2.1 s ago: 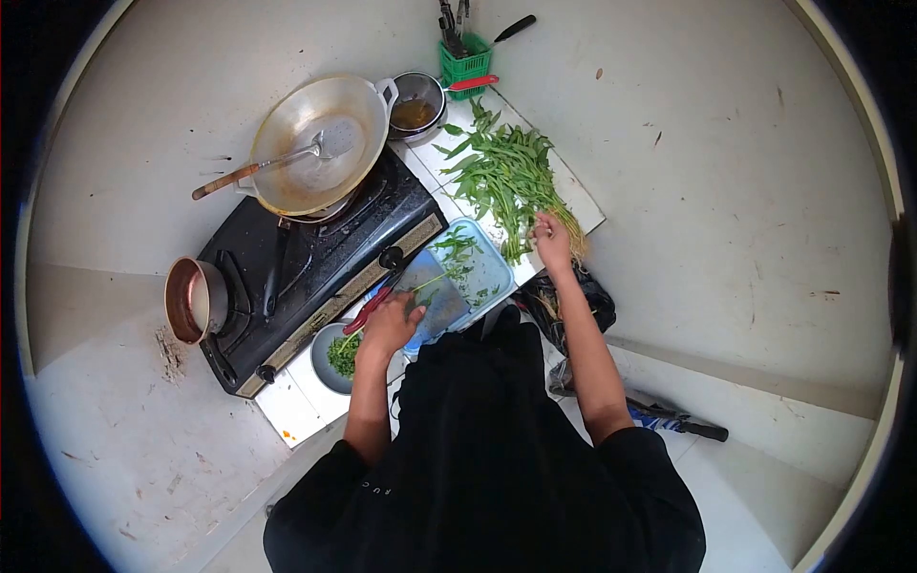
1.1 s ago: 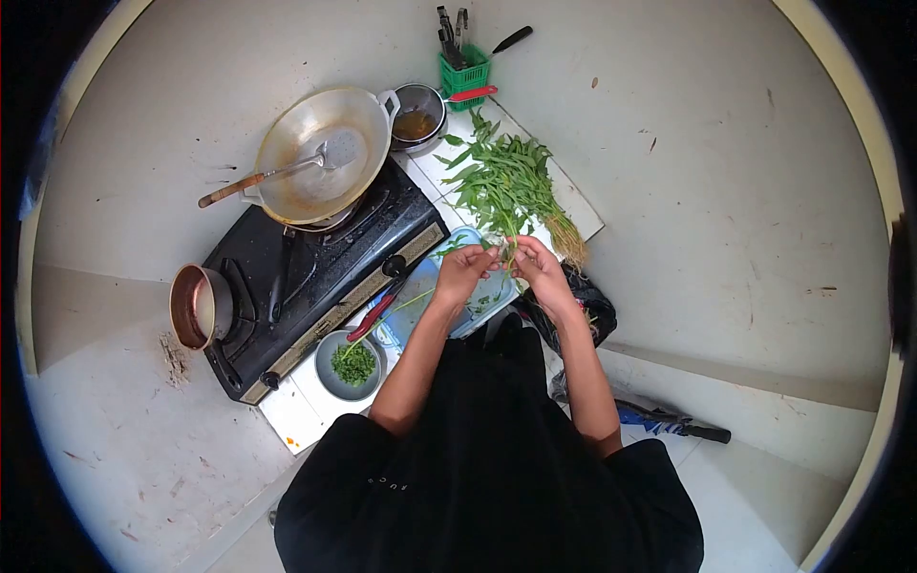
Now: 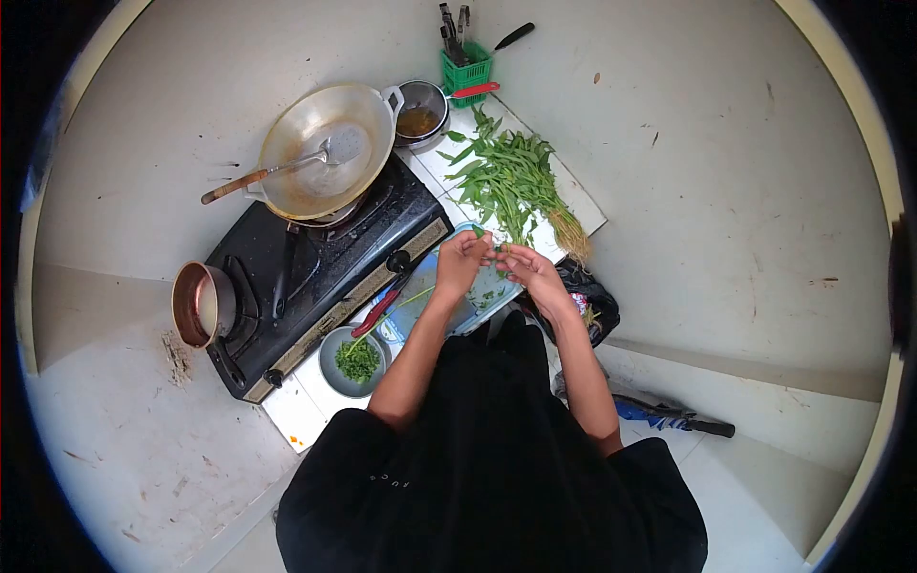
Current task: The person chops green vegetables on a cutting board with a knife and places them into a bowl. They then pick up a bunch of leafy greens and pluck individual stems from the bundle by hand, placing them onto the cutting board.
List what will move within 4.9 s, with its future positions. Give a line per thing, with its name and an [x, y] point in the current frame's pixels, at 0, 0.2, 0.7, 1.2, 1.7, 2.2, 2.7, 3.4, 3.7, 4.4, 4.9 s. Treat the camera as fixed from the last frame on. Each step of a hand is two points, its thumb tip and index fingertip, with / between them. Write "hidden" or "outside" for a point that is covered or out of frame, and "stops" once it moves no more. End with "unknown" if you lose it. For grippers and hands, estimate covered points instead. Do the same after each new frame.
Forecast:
leafy water spinach stem: [500, 252] [505, 251] [498, 257] [516, 261] [516, 258] [514, 257] [516, 244] [498, 266] [506, 263] stops
left hand: [488, 234]/[491, 237] [491, 238]/[494, 239] [465, 221]/[466, 230] [498, 267]/[495, 262] [517, 270]/[514, 265] [512, 272]/[509, 271] [493, 278]/[499, 276] [501, 252]/[502, 254] [505, 253]/[503, 254] [478, 236]/[480, 237] [484, 260]/[486, 237]
right hand: [508, 253]/[502, 244] [512, 249]/[500, 251] [505, 255]/[496, 263] [520, 242]/[509, 240] [518, 242]/[508, 239] [517, 245]/[511, 239] [521, 242]/[517, 228] [500, 287]/[498, 271] [505, 269]/[505, 265] [506, 273]/[506, 276] [513, 273]/[506, 273]

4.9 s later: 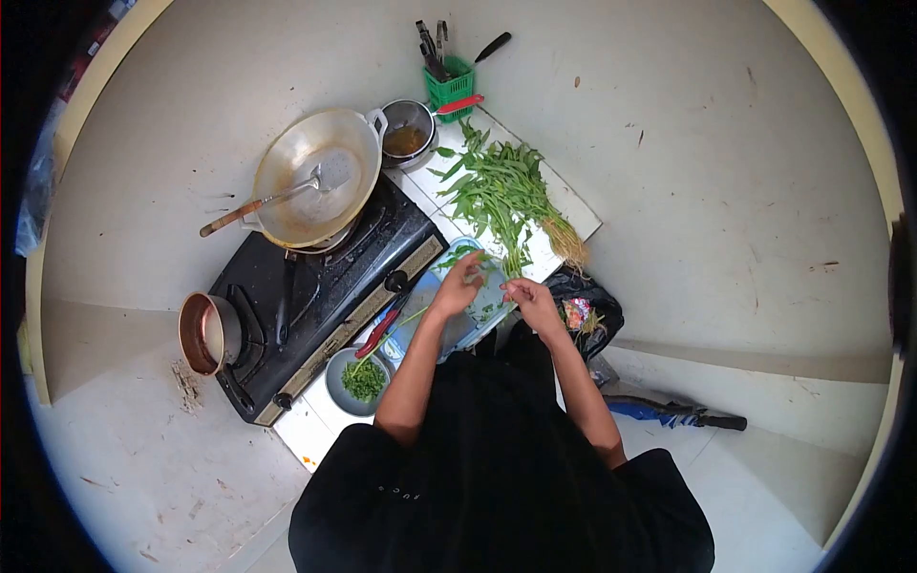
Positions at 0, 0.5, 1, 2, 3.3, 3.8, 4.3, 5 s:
leafy water spinach stem: [506, 281] [497, 287] [496, 292] [493, 292] [492, 295] [469, 301] [424, 307] [423, 308]
leafy water spinach stem: hidden hidden hidden hidden hidden hidden [524, 232] [516, 186]
left hand: [479, 274]/[480, 251] [490, 277]/[490, 271] [469, 256]/[468, 251] [464, 251]/[458, 255] [459, 246]/[453, 240] [455, 289]/[458, 289] [398, 325]/[392, 320] [401, 302]/[401, 298]
right hand: [508, 285]/[502, 285] [508, 288]/[502, 290] [503, 296]/[499, 298] [501, 296]/[497, 299] [501, 297]/[495, 303] [482, 303]/[484, 301] [519, 241]/[525, 235] [519, 193]/[519, 182]

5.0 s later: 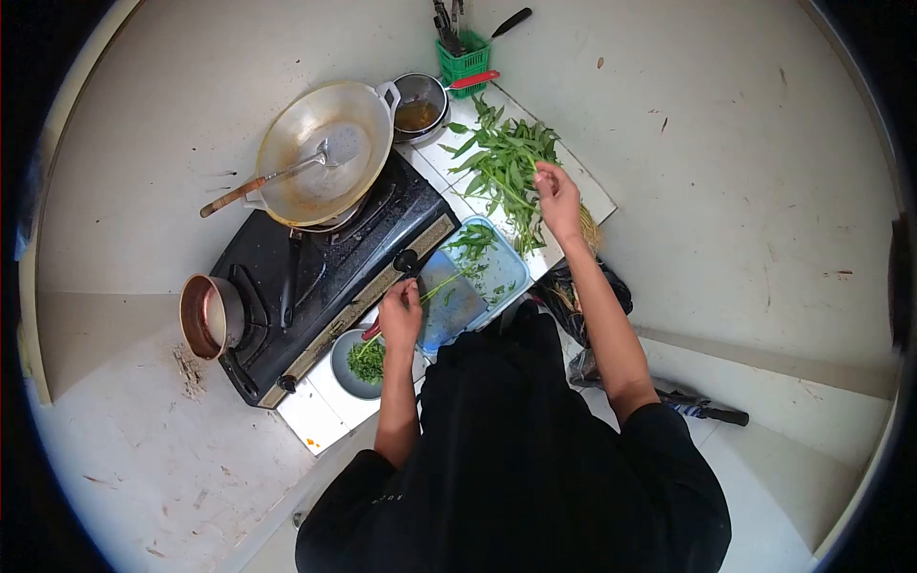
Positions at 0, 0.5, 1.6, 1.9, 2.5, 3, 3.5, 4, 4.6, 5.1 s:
leafy water spinach stem: [534, 166] [543, 162] [515, 260] [516, 263] [511, 265] [513, 272] [508, 267] [520, 268] [528, 267] [531, 268]
left hand: [411, 283]/[411, 279] [430, 272]/[430, 269] [509, 255]/[507, 260] [508, 257]/[505, 263] [469, 249]/[471, 242] [511, 252]/[513, 257] [508, 250]/[501, 262] [472, 236]/[472, 239] [513, 255]/[515, 243] [481, 226]/[480, 223]
right hand: [537, 173]/[537, 163] [545, 166]/[542, 158] [520, 276]/[513, 274] [515, 270]/[513, 271] [515, 282]/[518, 283] [513, 285]/[522, 283] [509, 272]/[512, 272] [524, 273]/[521, 275] [528, 273]/[523, 278] [530, 280]/[527, 284]

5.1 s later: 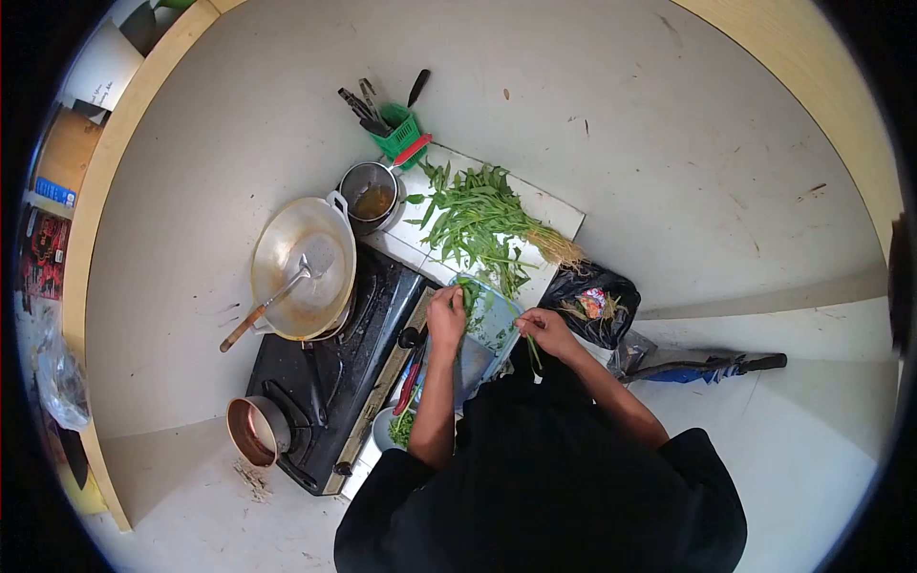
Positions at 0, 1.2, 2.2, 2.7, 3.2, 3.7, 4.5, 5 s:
leafy water spinach stem: [516, 309] [514, 321] [509, 330] [511, 324] [509, 323] [509, 328] [512, 322] [504, 327]
left hand: [458, 289]/[458, 285] [448, 290]/[446, 282] [441, 290]/[445, 292] [470, 304]/[470, 308] [488, 301]/[483, 294] [452, 299]/[451, 294] [463, 306]/[472, 298] [452, 295]/[452, 296]
right hand: [518, 321]/[518, 324] [515, 331]/[520, 330] [513, 342]/[520, 341] [516, 328]/[516, 330] [513, 334]/[513, 338] [515, 338]/[515, 343] [516, 332]/[516, 337] [513, 338]/[512, 343]

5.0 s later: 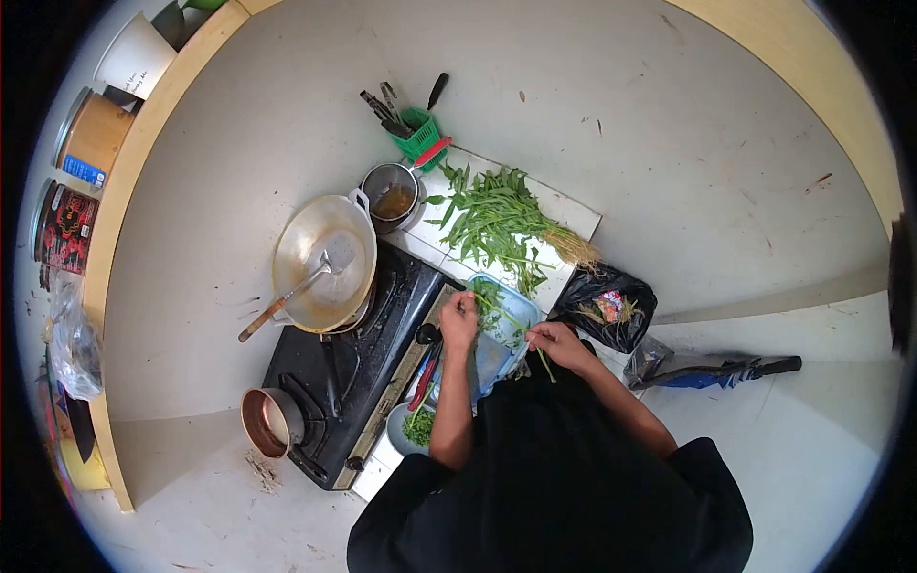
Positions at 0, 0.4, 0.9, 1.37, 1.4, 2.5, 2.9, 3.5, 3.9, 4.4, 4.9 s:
leafy water spinach stem: [520, 324] [532, 326] [539, 321] [535, 324] [534, 324] [537, 330] [503, 350] [462, 344] [468, 345] hidden hidden
leafy water spinach stem: hidden hidden hidden hidden hidden hidden hidden [535, 262] [524, 250] [507, 234] [505, 293]
left hand: [469, 292]/[469, 293] [454, 278]/[454, 279] [478, 280]/[477, 278] [500, 286]/[494, 272] [501, 286]/[497, 273] [460, 282]/[461, 278] [500, 338]/[494, 319] [449, 356]/[447, 351] [456, 352]/[453, 346] [471, 322]/[470, 314] [504, 293]/[505, 287]
right hand: [529, 335]/[527, 340] [539, 330]/[535, 338] [547, 326]/[539, 333] [543, 330]/[536, 337] [542, 331]/[535, 339] [544, 339]/[543, 342] [515, 356]/[515, 349] [540, 270]/[542, 262] [527, 248]/[526, 243] [512, 243]/[502, 242] [512, 312]/[513, 306]

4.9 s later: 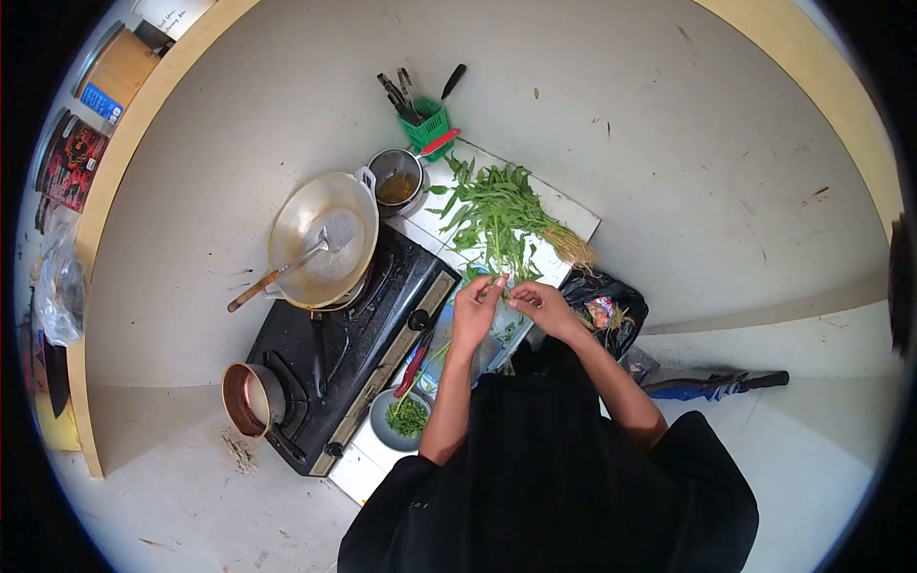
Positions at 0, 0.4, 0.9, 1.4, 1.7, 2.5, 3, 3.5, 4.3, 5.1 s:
leafy water spinach stem: [504, 281] [506, 284] [511, 287] [511, 294] [522, 290] [519, 289] [512, 292] [522, 297] [518, 299] [516, 310]
left hand: [504, 280]/[505, 275] [502, 285]/[507, 283] [503, 287]/[505, 291] [496, 281]/[491, 285] [475, 273]/[473, 280] [515, 283]/[514, 282] [504, 285]/[501, 290] [489, 274]/[484, 273] [512, 293]/[512, 293] [475, 287]/[475, 280]
right hand: [510, 301]/[511, 295] [505, 305]/[506, 298] [514, 297]/[515, 290] [515, 301]/[516, 298] [525, 300]/[524, 294] [520, 304]/[517, 299] [513, 303]/[516, 303] [524, 309]/[528, 309] [520, 306]/[520, 309] [520, 316]/[523, 318]

